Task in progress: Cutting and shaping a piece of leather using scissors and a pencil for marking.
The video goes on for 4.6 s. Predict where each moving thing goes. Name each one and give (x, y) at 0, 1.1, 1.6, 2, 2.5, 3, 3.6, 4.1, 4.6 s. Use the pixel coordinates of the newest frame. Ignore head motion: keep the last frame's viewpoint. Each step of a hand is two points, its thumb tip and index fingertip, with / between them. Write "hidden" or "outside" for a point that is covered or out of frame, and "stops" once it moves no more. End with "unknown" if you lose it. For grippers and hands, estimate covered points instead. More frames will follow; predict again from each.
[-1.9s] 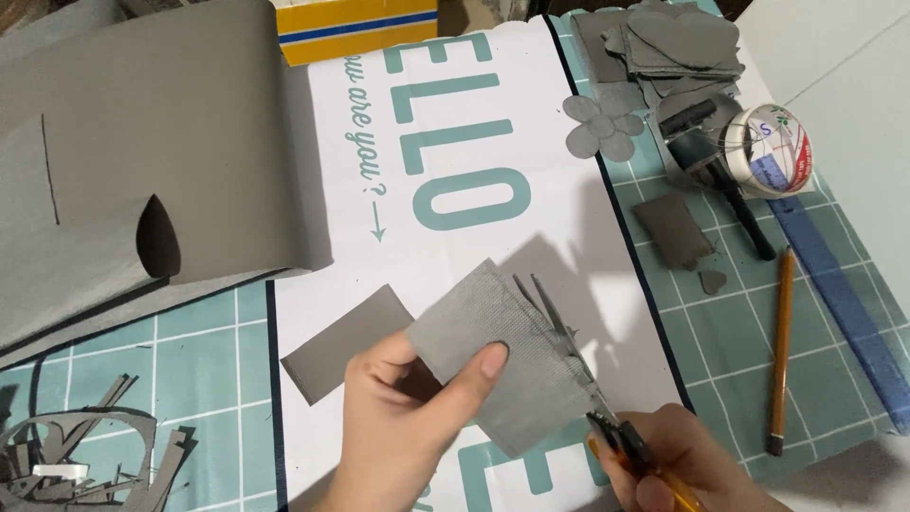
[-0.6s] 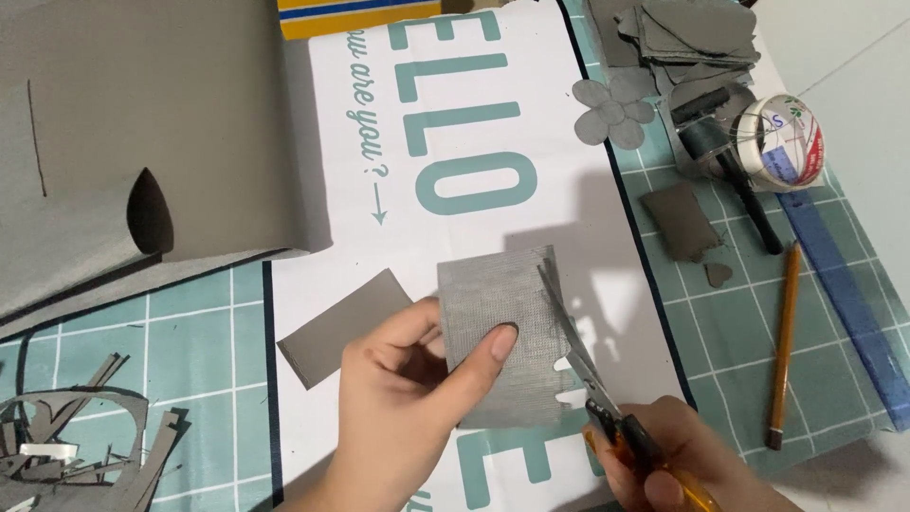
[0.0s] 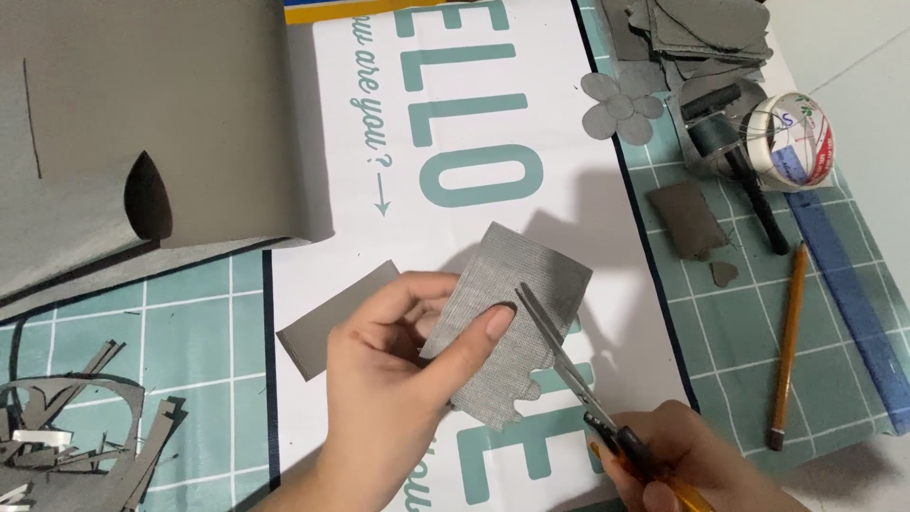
orange-handled scissors: (594, 408) (597, 402) (590, 405) (586, 401) (600, 390) (616, 396) (580, 306) stops
grey leather piece with scalloped edge: (508, 324) (519, 304) (512, 299) (521, 304) (527, 327) (547, 348) (582, 368) (592, 383) (599, 380)
left hand: (499, 322)/(474, 301) (497, 319)/(469, 282) (523, 344)/(502, 324) (534, 347)/(527, 325) (509, 320)/(497, 336) (528, 353)/(516, 320) (520, 351)/(489, 359) (531, 367)/(482, 380) (536, 367)/(482, 385)
right hand: (633, 476)/(642, 507) (649, 469)/(644, 497) (626, 469)/(643, 492) (608, 464)/(615, 497) (637, 460)/(632, 493) (652, 463)/(637, 496) (653, 463)/(609, 437) (668, 469)/(628, 390) (648, 390)/(623, 422)

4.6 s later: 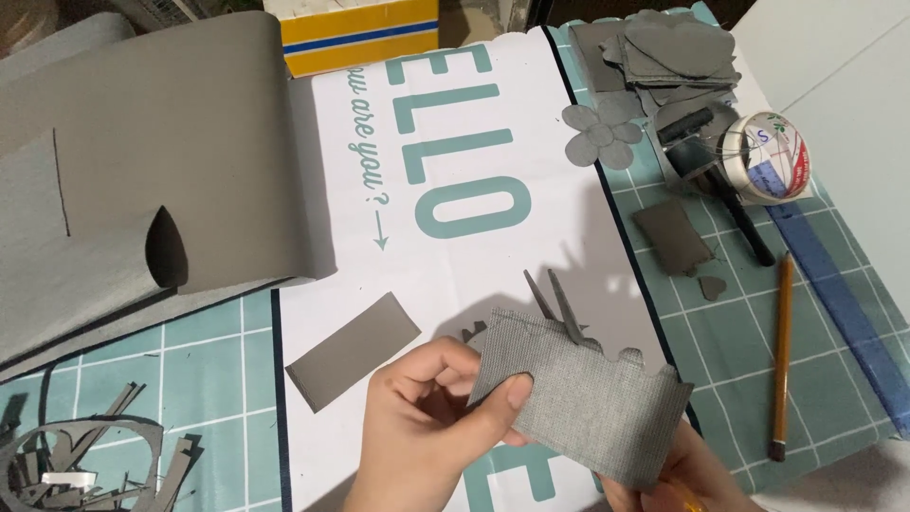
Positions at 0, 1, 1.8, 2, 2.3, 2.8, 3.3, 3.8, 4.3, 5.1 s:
orange-handled scissors: (572, 327) (558, 315) (612, 413) (606, 414) (633, 392) (689, 426) (599, 439) (599, 432) stops
grey leather piece with scalloped edge: (580, 398) (583, 392) (532, 393) (515, 383) (496, 368) (483, 383) (499, 404) (508, 416) (509, 417) (497, 389)
left hand: (521, 389)/(471, 408) (526, 386)/(494, 410) (493, 359)/(466, 389) (482, 351)/(454, 384) (467, 338)/(460, 350) (469, 339)/(474, 332) (519, 387)/(489, 357) (531, 399)/(499, 366) (531, 398)/(497, 366) (515, 382)/(489, 359)
right hand: (646, 405)/(624, 439) (655, 398)/(582, 406) (648, 461)/(625, 492) (630, 461)/(628, 498) (664, 456)/(645, 472) (618, 472)/(617, 457) (610, 473)/outside (599, 467)/(605, 500) (591, 476)/(603, 488) (619, 492)/(634, 511)

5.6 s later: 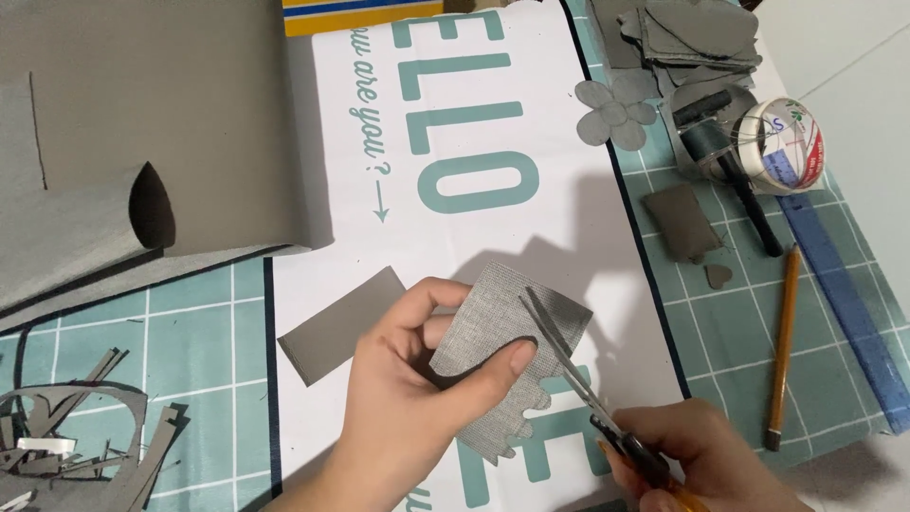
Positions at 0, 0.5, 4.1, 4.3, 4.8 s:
orange-handled scissors: (599, 410) (599, 411) (564, 327) (563, 327) (572, 340)
grey leather piece with scalloped edge: (509, 358) (509, 357) (628, 420) (627, 415) (617, 423)
left hand: (526, 354)/(500, 328) (527, 353)/(495, 335) (540, 367)/(519, 400) (539, 363)/(514, 397) (546, 373)/(507, 402)
right hand: (617, 474)/(635, 491) (614, 468)/(636, 493) (717, 251)/(737, 246) (612, 328)/(639, 322) (578, 348)/(601, 351)

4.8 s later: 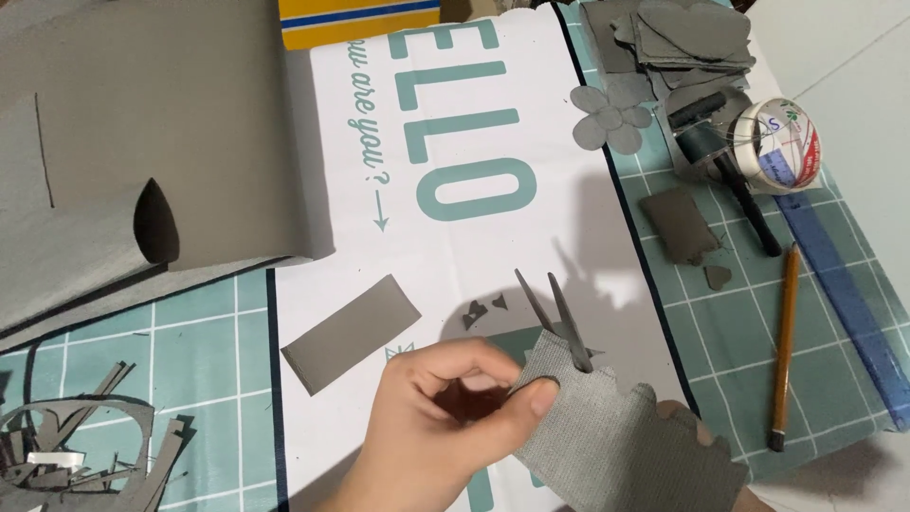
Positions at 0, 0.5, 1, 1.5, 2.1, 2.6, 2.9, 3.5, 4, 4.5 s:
orange-handled scissors: (576, 346) (589, 363) (604, 412) (607, 411) (606, 416) (605, 414) (645, 344) (601, 270) (626, 289) (655, 310)
grey leather piece with scalloped edge: (619, 438) (576, 437) (510, 389) (524, 426) (508, 415) (507, 413) (496, 374) (530, 322) (522, 292) (568, 238)
left hand: (547, 388)/(509, 419) (535, 385)/(508, 395) (520, 361)/(508, 362) (533, 373)/(521, 370) (529, 369)/(503, 392) (531, 363)/(477, 398) (497, 330)/(493, 325) (470, 302)/(449, 315) (467, 318)/(429, 301) (519, 373)/(500, 329)
right hand: (582, 354)/(605, 356) (668, 494)/(636, 442) (651, 479)/(641, 505) (653, 481)/(635, 503) (644, 473)/(643, 506) (605, 469)/(641, 494) (626, 386)/(648, 400) (648, 302)/(653, 279) (576, 293)/(608, 307) (612, 253)/(616, 237)

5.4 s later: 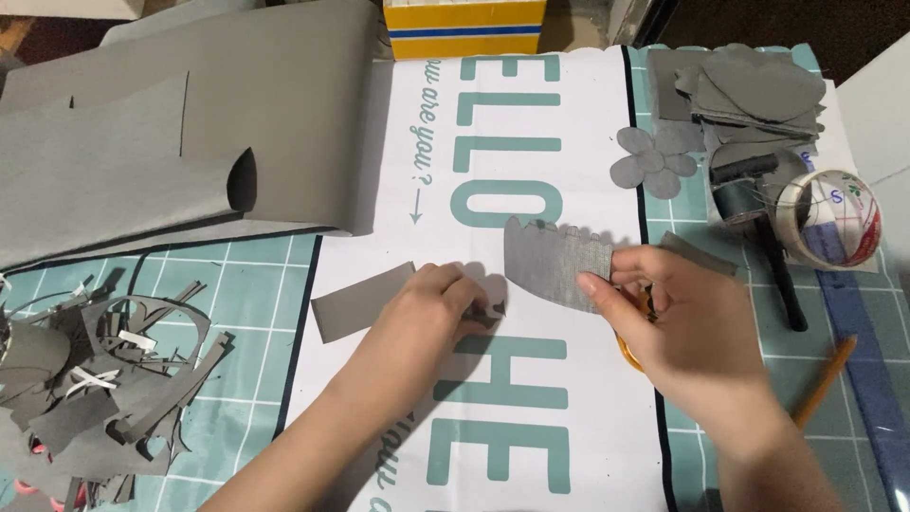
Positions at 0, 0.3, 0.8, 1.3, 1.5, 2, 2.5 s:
grey leather piece with scalloped edge: (557, 265) (558, 266) (556, 266) (555, 267) (559, 266) (530, 291) (522, 306)
bunch of tiny grey leather offcuts: (491, 310) (491, 311) (512, 309) hidden hidden hidden hidden
left hand: (472, 324)/(480, 315) (413, 346)/(474, 324) (452, 340)/(492, 311) (442, 315)/(487, 309) (453, 300)/(464, 288) (154, 322)/(163, 320) (136, 311)/(136, 304)
right hand: (588, 281)/(606, 273) (589, 282)/(603, 278) (588, 283)/(604, 279) (588, 282)/(604, 272) (586, 280)/(604, 271) (574, 298)/(583, 287) (564, 313)/(571, 299)

